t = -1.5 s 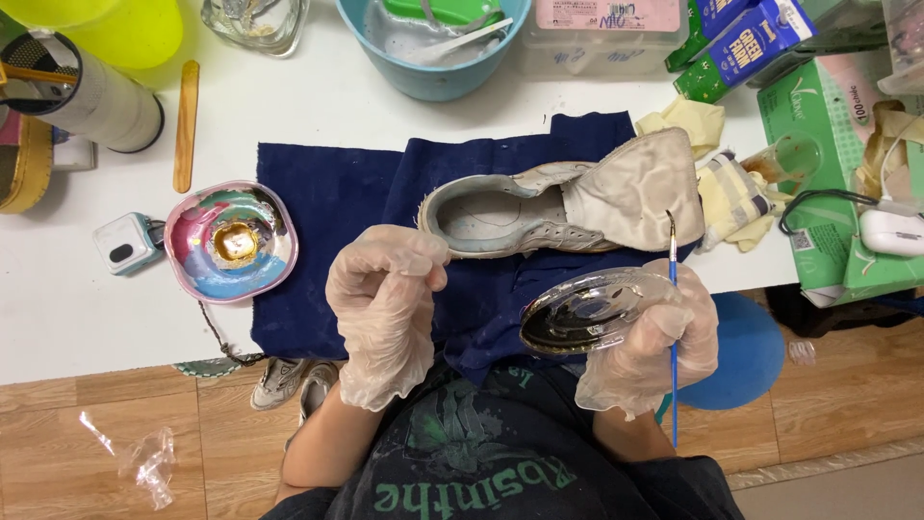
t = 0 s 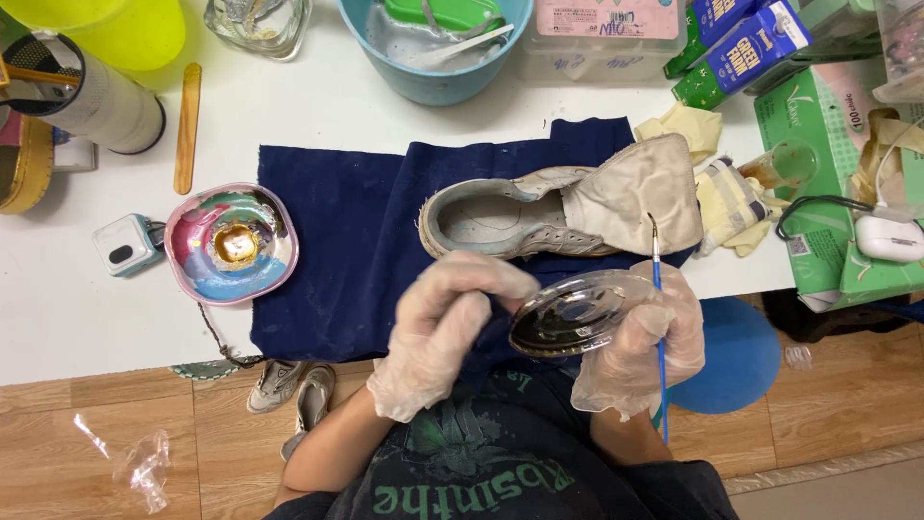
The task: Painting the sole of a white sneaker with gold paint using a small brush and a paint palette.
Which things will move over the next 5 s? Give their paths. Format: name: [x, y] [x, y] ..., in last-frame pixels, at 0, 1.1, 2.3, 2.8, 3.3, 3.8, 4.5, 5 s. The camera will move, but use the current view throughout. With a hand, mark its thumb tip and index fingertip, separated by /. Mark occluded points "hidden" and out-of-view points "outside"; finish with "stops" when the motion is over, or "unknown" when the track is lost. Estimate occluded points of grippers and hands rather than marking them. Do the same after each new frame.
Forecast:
clear plastic lid with dark paint: [583, 313] [510, 327] [502, 277] [496, 258] [486, 253] [476, 258] [367, 271] [375, 226]
small blue paintbrush: [660, 329] [688, 314] [688, 331] [622, 387] [617, 382] [619, 378] [655, 304] [590, 210]
white sneaker with gold sole: [560, 211] [560, 211] [560, 211] [560, 211] [560, 211] [560, 211] [560, 211] [546, 179]
left hand: [479, 295]/[509, 283] [472, 297]/[541, 272] [462, 228]/[554, 212] [431, 203]/[544, 172] [421, 224]/[525, 173] [428, 228]/[519, 192] [298, 255]/[368, 204] [317, 202]/[383, 161]
right hand: [645, 312]/[611, 316] [682, 279]/[637, 278] [693, 332]/[623, 334] [602, 376]/[573, 331] [600, 357]/[558, 326] [597, 348]/[559, 321] [613, 307]/[551, 313] [588, 239]/[558, 207]

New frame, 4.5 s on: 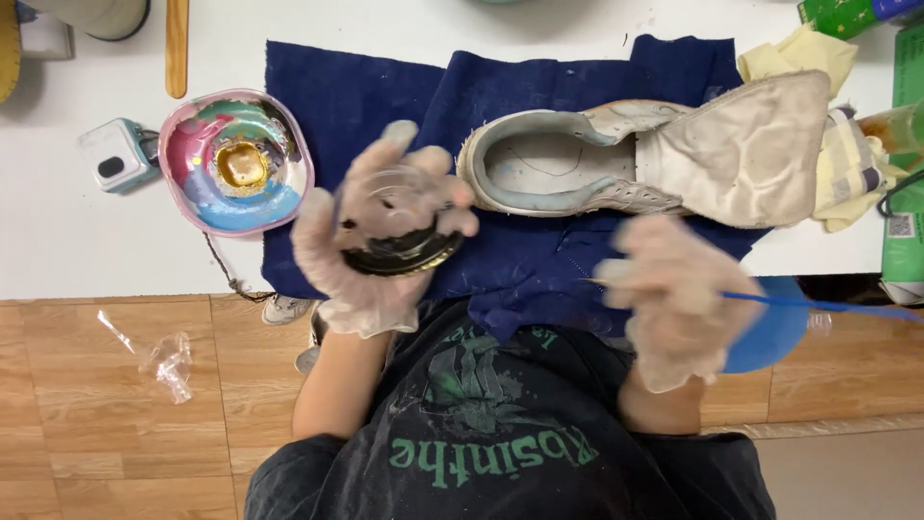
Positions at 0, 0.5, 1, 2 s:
clear plastic lid with dark paint: [400, 221] [410, 161] [402, 162] [376, 166]
small blue paintbrush: [758, 298] [716, 173] [631, 184] [647, 58]
white sneaker with gold sole: [640, 159] [641, 118] [623, 140] [629, 129]
left hand: [316, 195]/[405, 134] [340, 125]/[426, 74] [333, 113]/[417, 66] [297, 129]/[374, 71]
right hand: [707, 299]/[610, 285] [700, 212]/[670, 165] [525, 196]/[595, 114] [574, 63]/[608, 26]

